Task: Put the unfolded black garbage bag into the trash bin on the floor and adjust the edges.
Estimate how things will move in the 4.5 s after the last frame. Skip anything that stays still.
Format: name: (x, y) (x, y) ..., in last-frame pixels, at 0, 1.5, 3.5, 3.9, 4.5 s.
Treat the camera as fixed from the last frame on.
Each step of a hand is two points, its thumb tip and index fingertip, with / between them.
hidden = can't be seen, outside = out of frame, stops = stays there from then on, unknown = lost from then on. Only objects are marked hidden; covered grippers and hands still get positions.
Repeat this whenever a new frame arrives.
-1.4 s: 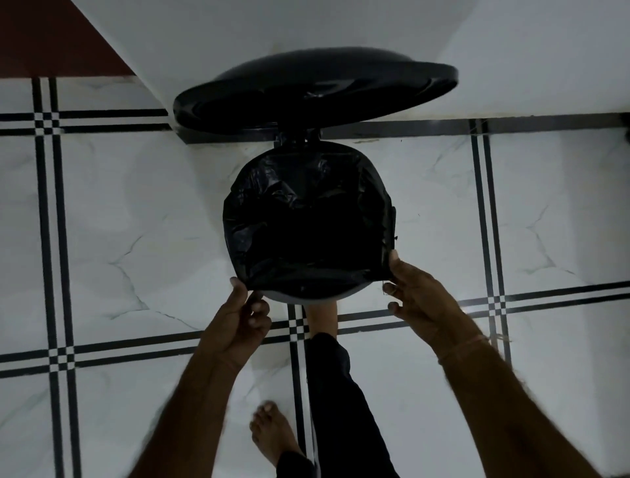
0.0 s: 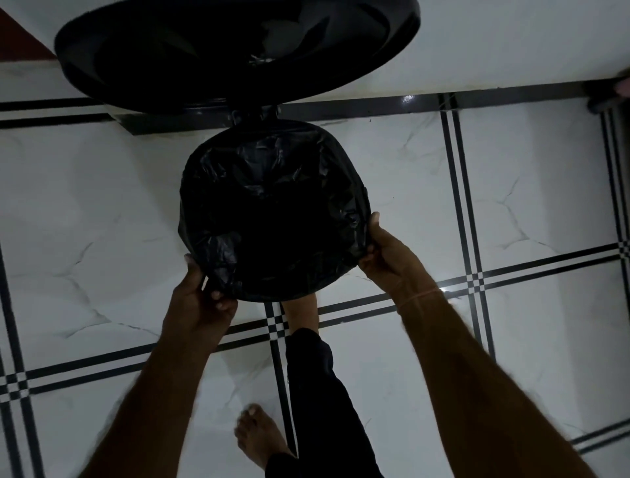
left hand: (195, 254)/(219, 257) (180, 161)/(200, 173) (191, 255)/(217, 248) (197, 261)/(222, 260) (236, 288)/(253, 279)
right hand: (371, 214)/(357, 224) (324, 129)/(325, 150) (298, 216)/(298, 201) (368, 215)/(356, 227) (366, 244)/(336, 245)

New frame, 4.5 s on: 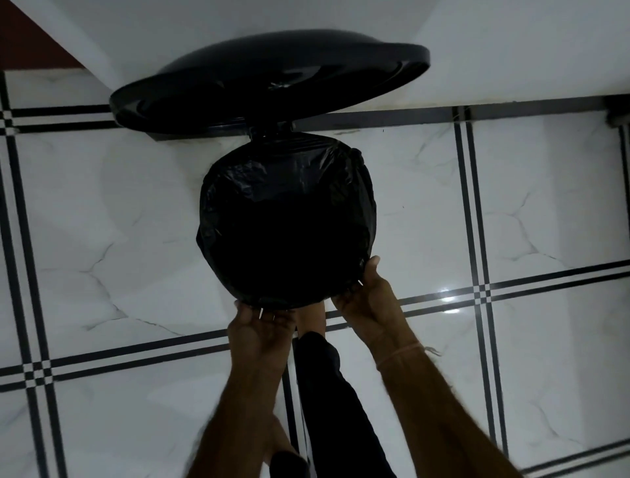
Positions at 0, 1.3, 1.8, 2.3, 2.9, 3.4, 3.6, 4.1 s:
round black trash bin lid: (271, 82) (271, 82) (271, 82) (271, 82) (271, 82) (271, 82) (270, 135) (286, 234)
left hand: (249, 294)/(265, 287) (203, 191)/(219, 200) (230, 148)/(234, 159) (226, 144)/(232, 163) (201, 199)/(210, 212) (43, 96)/(116, 113) (176, 126)/(166, 127) (273, 285)/(209, 250)
right hand: (375, 257)/(346, 257) (351, 172)/(344, 183) (344, 120)/(350, 128) (280, 162)/(277, 160) (361, 157)/(352, 182) (468, 18)/(412, 46) (360, 96)/(363, 107) (328, 262)/(357, 210)

